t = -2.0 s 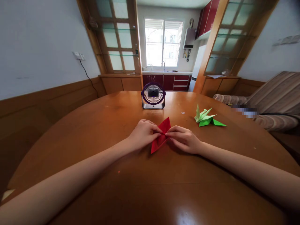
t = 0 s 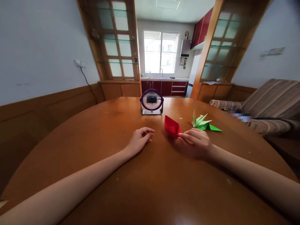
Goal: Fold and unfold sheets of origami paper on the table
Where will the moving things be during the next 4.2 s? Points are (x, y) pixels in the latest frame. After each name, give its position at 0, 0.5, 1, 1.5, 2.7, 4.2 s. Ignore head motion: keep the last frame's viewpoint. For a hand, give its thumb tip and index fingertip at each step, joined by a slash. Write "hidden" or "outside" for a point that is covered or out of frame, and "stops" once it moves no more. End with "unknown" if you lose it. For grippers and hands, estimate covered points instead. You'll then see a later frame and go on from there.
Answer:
red origami paper: (172, 128) (188, 121) (190, 120) (191, 121) (191, 122) (151, 131)
left hand: (153, 133)/(155, 133) (153, 134)/(155, 134) (154, 134)/(155, 134) (152, 130)/(152, 129) (142, 141)/(146, 136) (150, 127)/(147, 126)
right hand: (181, 139)/(178, 136) (196, 127)/(194, 127) (196, 129)/(195, 129) (199, 126)/(195, 125) (158, 141)/(154, 139) (156, 131)/(159, 126)

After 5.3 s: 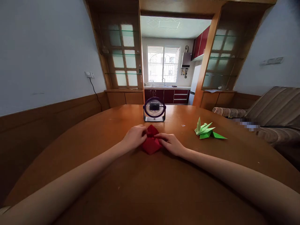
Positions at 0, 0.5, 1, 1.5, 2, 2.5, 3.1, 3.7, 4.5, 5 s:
red origami paper: (151, 140) (150, 143) (152, 141) (154, 147) (155, 146) (159, 136) (158, 135) (155, 134) (149, 137) (145, 145)
left hand: (147, 135)/(148, 137) (152, 136)/(149, 134) (146, 128)/(144, 128) (150, 143)/(150, 142) (154, 155)/(156, 149) (155, 130)/(155, 140) (154, 128)/(157, 125) (149, 130)/(153, 125) (135, 129)/(141, 119) (124, 140)/(137, 128)
right hand: (159, 140)/(153, 138) (159, 146)/(157, 146) (162, 149)/(160, 151) (161, 150)/(161, 152) (165, 138)/(164, 139) (169, 129)/(169, 131) (166, 129)/(166, 130) (163, 136)/(162, 127) (167, 137)/(165, 128) (165, 143)/(160, 131)

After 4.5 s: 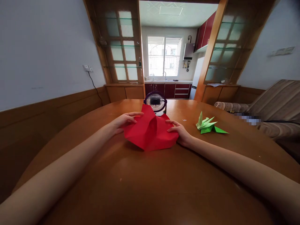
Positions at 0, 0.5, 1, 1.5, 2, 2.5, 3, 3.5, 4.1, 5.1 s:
red origami paper: (150, 131) (146, 139) (146, 132) (137, 140) stops
pale green origami crane: (204, 123) (204, 123) (204, 123) (204, 123) (204, 123) (203, 122) (177, 123) (160, 126) (159, 130) (159, 131)
left hand: (136, 123)/(142, 113) (125, 134)/(138, 122) (122, 129)/(136, 115) (116, 134)/(123, 125) (146, 132)/(145, 125) (150, 133)/(150, 126) (155, 132)/(156, 128) (157, 131)/(159, 129) (154, 130)/(156, 131) (159, 138)/(158, 124)
right hand: (168, 131)/(167, 122) (166, 136)/(161, 124) (170, 131)/(166, 121) (163, 140)/(162, 133) (163, 149)/(161, 132) (200, 121)/(199, 117) (180, 122)/(175, 120) (166, 129)/(166, 121) (167, 126)/(168, 128) (166, 127)/(166, 126)

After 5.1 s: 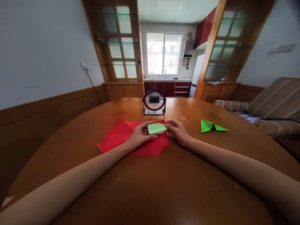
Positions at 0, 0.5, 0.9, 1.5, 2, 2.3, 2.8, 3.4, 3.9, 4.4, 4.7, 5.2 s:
left hand: (158, 136)/(156, 122) (157, 133)/(155, 128) (156, 132)/(156, 131) (158, 136)/(155, 126) (157, 134)/(154, 130) (157, 133)/(157, 129) (158, 135)/(158, 129) (154, 130)/(156, 127) (153, 132)/(153, 131) (156, 131)/(156, 132) (157, 133)/(156, 135) (150, 124)/(146, 125)
right hand: (165, 126)/(165, 125) (166, 124)/(165, 126) (166, 123)/(165, 125) (162, 132)/(161, 128) (161, 130)/(163, 127) (162, 128)/(165, 128) (163, 129)/(165, 125) (162, 130)/(165, 125) (162, 132)/(162, 130) (162, 132)/(163, 132) (162, 130)/(162, 131) (161, 141)/(158, 143)

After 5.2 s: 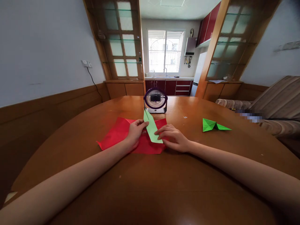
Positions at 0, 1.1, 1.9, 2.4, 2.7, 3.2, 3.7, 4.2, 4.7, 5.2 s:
pale green origami crane: (152, 128) (163, 141) (161, 138) (162, 130) (157, 129) (161, 129) (160, 130) (160, 131) (157, 131) (156, 132)
left hand: (151, 123)/(147, 124) (159, 128)/(160, 129) (154, 124)/(149, 130) (164, 133)/(164, 131) (158, 123)/(159, 125) (162, 129)/(160, 128) (161, 128)/(159, 124) (157, 126)/(154, 119) (157, 126)/(157, 124) (158, 131)/(154, 122)
right hand: (162, 140)/(159, 141) (162, 134)/(164, 133) (164, 134)/(165, 134) (165, 124)/(169, 122) (163, 130)/(163, 125) (162, 132)/(162, 127) (163, 132)/(162, 129) (162, 130)/(163, 127) (161, 131)/(161, 131) (158, 136)/(159, 132)

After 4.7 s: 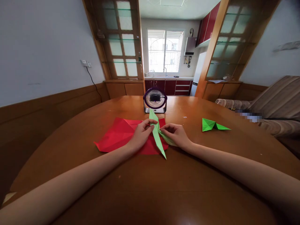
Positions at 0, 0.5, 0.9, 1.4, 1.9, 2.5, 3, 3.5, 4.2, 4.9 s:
pale green origami crane: (157, 131) (156, 133) (157, 132) (156, 133) (156, 133) (156, 132) (163, 129) (158, 132) (158, 130) (156, 130)
left hand: (157, 126)/(157, 124) (157, 131)/(154, 122) (156, 133)/(154, 123) (155, 132)/(155, 129) (152, 133)/(152, 130) (152, 134)/(154, 128) (155, 129)/(155, 126) (159, 127)/(155, 127) (157, 125)/(157, 125) (158, 133)/(157, 128)
right hand: (160, 131)/(160, 131) (158, 136)/(159, 132) (159, 136)/(160, 132) (162, 137)/(163, 137) (163, 134)/(164, 135) (163, 132)/(165, 133) (165, 126)/(167, 129) (164, 132)/(165, 134) (166, 128)/(168, 129) (164, 128)/(165, 124)

